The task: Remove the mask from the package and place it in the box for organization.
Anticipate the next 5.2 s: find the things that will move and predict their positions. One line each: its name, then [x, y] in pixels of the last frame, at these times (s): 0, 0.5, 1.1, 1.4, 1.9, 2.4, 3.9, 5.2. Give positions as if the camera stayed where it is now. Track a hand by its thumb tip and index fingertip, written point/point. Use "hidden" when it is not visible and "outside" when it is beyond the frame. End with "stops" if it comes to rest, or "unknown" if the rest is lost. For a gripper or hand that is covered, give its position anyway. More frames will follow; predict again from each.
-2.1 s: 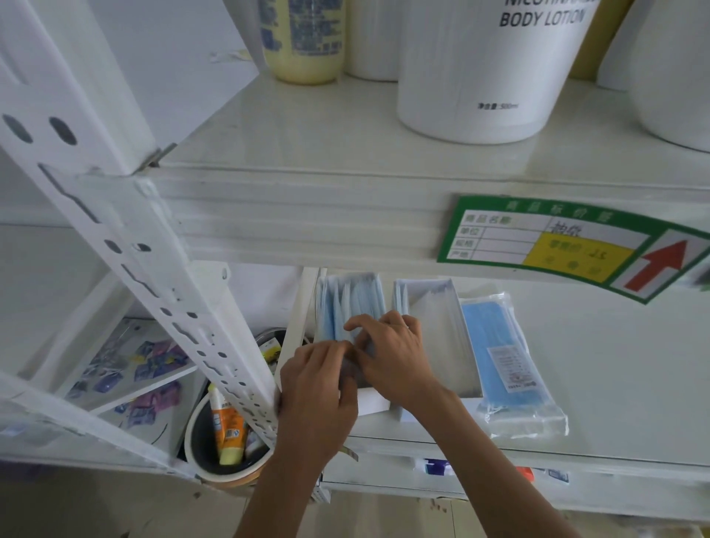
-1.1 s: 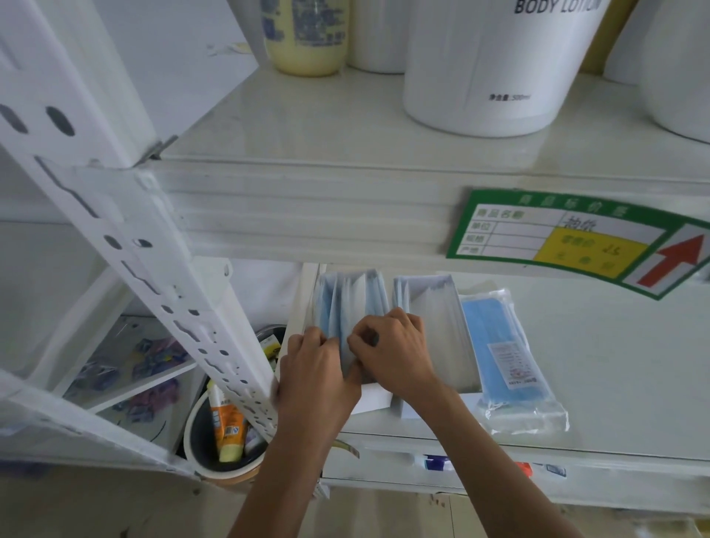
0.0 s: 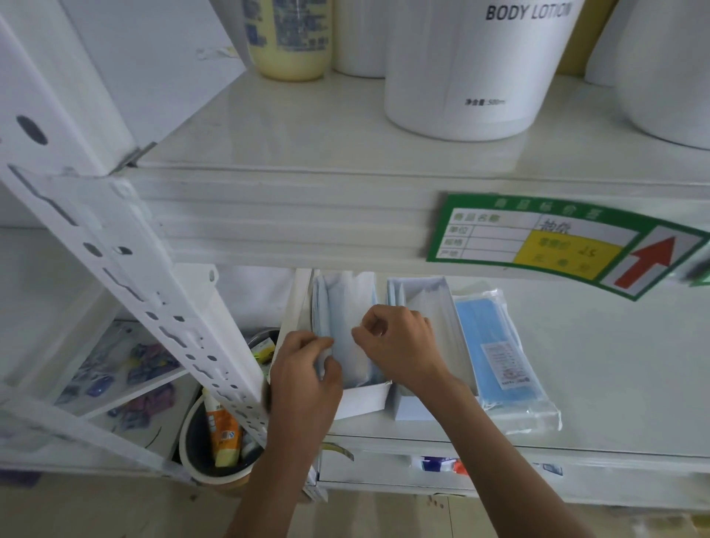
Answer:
thin white wrapped mask: [355, 326] [378, 320] [478, 326] [489, 324] [438, 333] [429, 336] [440, 339] [440, 339]
white masks in clear wrapping: hidden hidden hidden hidden hidden hidden [334, 316] [310, 315]
left hand: [329, 357]/[332, 341] [362, 363]/[356, 334] [346, 369]/[358, 333] [431, 376]/[428, 356] [408, 373]/[413, 363] [388, 368]/[399, 349] [345, 350]/[331, 360] [322, 320]/[333, 333]
right hand: [358, 328]/[365, 336] [395, 314]/[399, 326] [512, 294]/[511, 302] [519, 310]/[527, 309] [447, 334]/[449, 313] [411, 326]/[420, 303] [365, 344]/[351, 336] [339, 318]/[331, 316]

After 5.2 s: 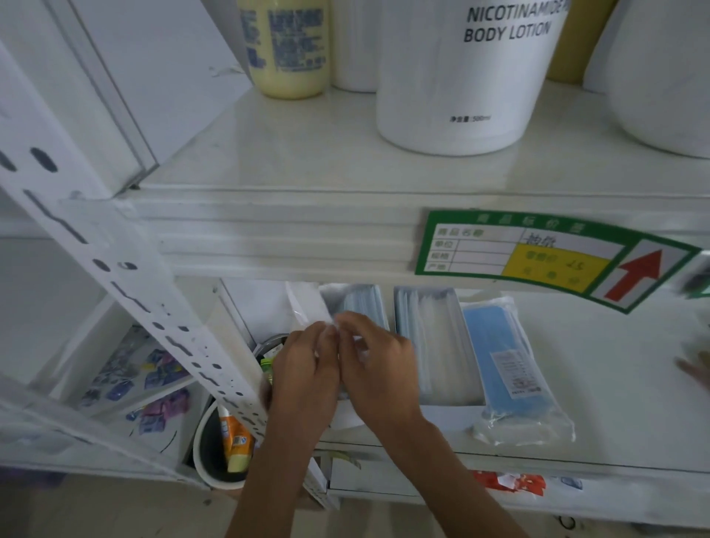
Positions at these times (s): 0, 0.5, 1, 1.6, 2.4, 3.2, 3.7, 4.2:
white masks in clear wrapping: [315, 323] [319, 326] [417, 339] [413, 346] [423, 341] [430, 336] [450, 343] [435, 342]
left hand: [327, 328]/[338, 341] [328, 335]/[333, 326] [397, 339]/[400, 308] [401, 345]/[396, 290] [416, 345]/[411, 294] [441, 356]/[433, 329] [465, 378]/[461, 331] [404, 380]/[404, 378]
right hand: [344, 326]/[336, 324] [368, 375]/[334, 340] [452, 387]/[455, 381] [438, 358]/[442, 371] [455, 381]/[448, 370] [460, 343]/[447, 326] [451, 309]/[442, 302] [432, 349]/[422, 337]

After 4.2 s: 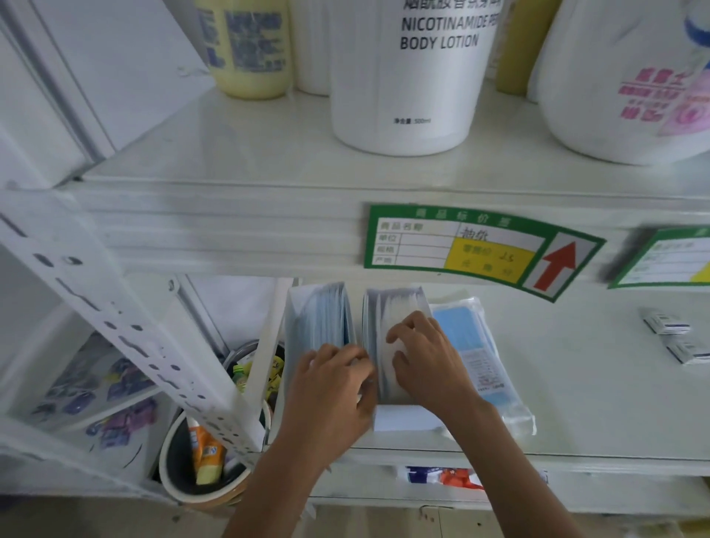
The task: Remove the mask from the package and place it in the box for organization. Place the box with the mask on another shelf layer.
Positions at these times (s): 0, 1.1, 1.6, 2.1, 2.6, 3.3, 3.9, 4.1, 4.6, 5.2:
white box of blue masks: [318, 351] [318, 351] [318, 351] [318, 351] [318, 351] [318, 351] [322, 357] [328, 360] [326, 401] outside
white box of white masks: [402, 358] [402, 358] [402, 358] [402, 358] [402, 358] [402, 358] [405, 359] [400, 362] [405, 411] outside
small bunch of blue masks: [371, 333] [390, 329] [321, 316] [305, 324] [315, 331] [312, 330] [308, 331] [308, 331] hidden hidden
left hand: [372, 379]/[373, 378] [353, 403]/[397, 366] [364, 388]/[314, 314] [315, 365]/[300, 333] [318, 388]/[319, 345] [320, 368]/[298, 332] [298, 367]/[292, 352] [306, 370]/[308, 361] [303, 435]/[294, 402] outside
right hand: [401, 349]/[391, 337] [392, 336]/[400, 358] [353, 275]/[356, 285] [311, 310]/[314, 327] [328, 328]/[327, 298] [335, 312]/[337, 311] [424, 336]/[432, 326] [419, 354]/[425, 355] [417, 432]/[427, 400] outside/[346, 519]

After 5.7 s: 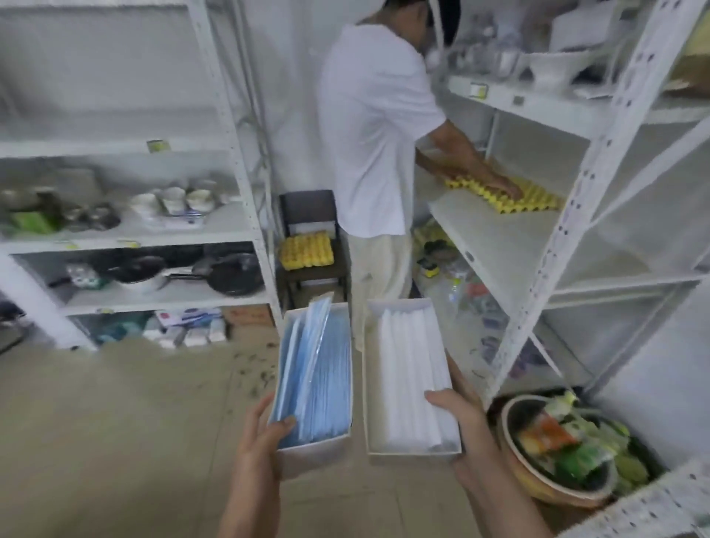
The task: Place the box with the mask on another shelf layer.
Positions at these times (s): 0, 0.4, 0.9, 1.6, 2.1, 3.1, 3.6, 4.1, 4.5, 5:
white box of blue masks: [316, 384] [179, 359] [121, 321] outside outside outside outside outside outside outside
white box of white masks: [409, 378] [264, 331] [207, 287] [54, 272] [12, 243] outside outside outside outside outside
left hand: [296, 420]/[287, 395] [157, 385]/[148, 367] [102, 340]/[88, 334] outside outside outside outside outside outside outside
right hand: [423, 397]/[424, 351] [280, 336]/[277, 309] [218, 286]/[210, 270] [63, 267]/[59, 258] [22, 238]/[16, 233] outside outside outside outside outside

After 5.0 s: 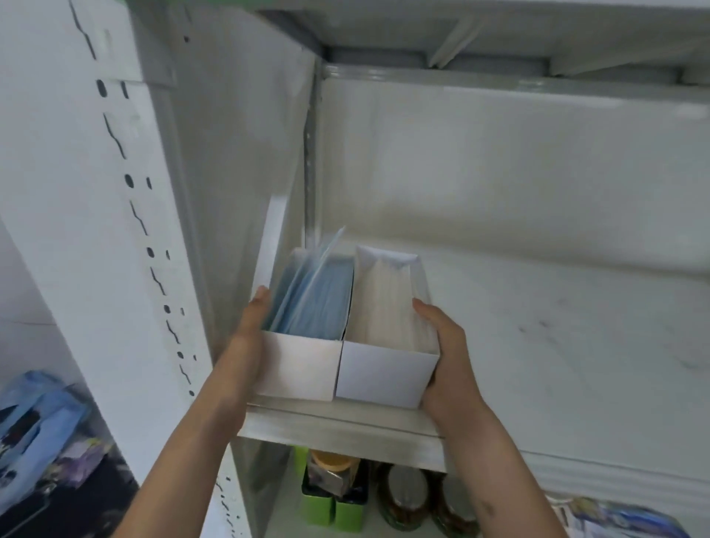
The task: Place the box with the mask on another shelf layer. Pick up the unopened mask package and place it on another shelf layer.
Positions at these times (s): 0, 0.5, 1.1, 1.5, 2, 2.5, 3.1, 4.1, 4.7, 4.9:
white box of blue masks: [307, 325] [312, 317] [331, 387] stops
white box of white masks: [387, 326] [390, 330] [377, 338] stops
left hand: [266, 283]/[274, 312] [262, 285]/[275, 268] [669, 461]/[693, 425] unknown
right hand: [410, 304]/[391, 309] [451, 324]/[425, 312] outside unknown

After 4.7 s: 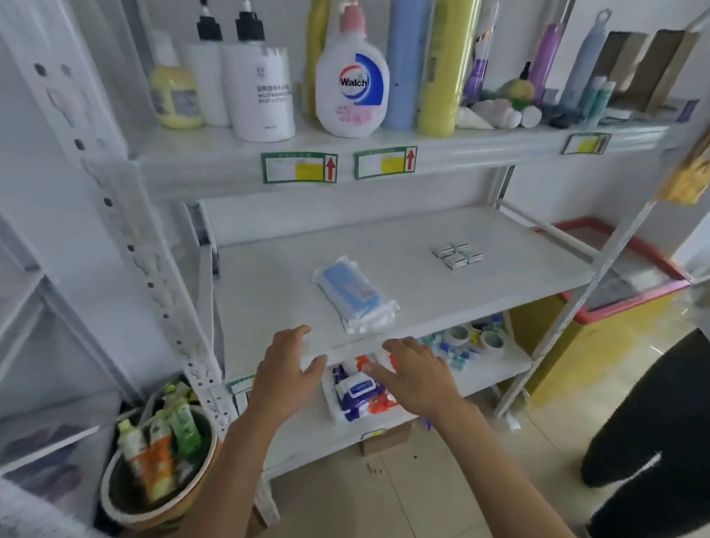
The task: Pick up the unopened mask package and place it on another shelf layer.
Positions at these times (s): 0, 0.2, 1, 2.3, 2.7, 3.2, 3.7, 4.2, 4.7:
clear pack of blue masks: [354, 292] [354, 292] [351, 284] [557, 393] outside hidden hidden hidden hidden
white mask pack with blue stripe: hidden hidden [367, 314] [467, 335] outside hidden hidden hidden hidden
left hand: [324, 354]/[308, 326] [330, 315]/[316, 291] [350, 292]/[337, 279] [461, 341]/[466, 331] outside unknown
right hand: [364, 362]/[384, 347] [362, 324]/[382, 310] [356, 289]/[368, 291] [555, 377]/[561, 388] outside unknown

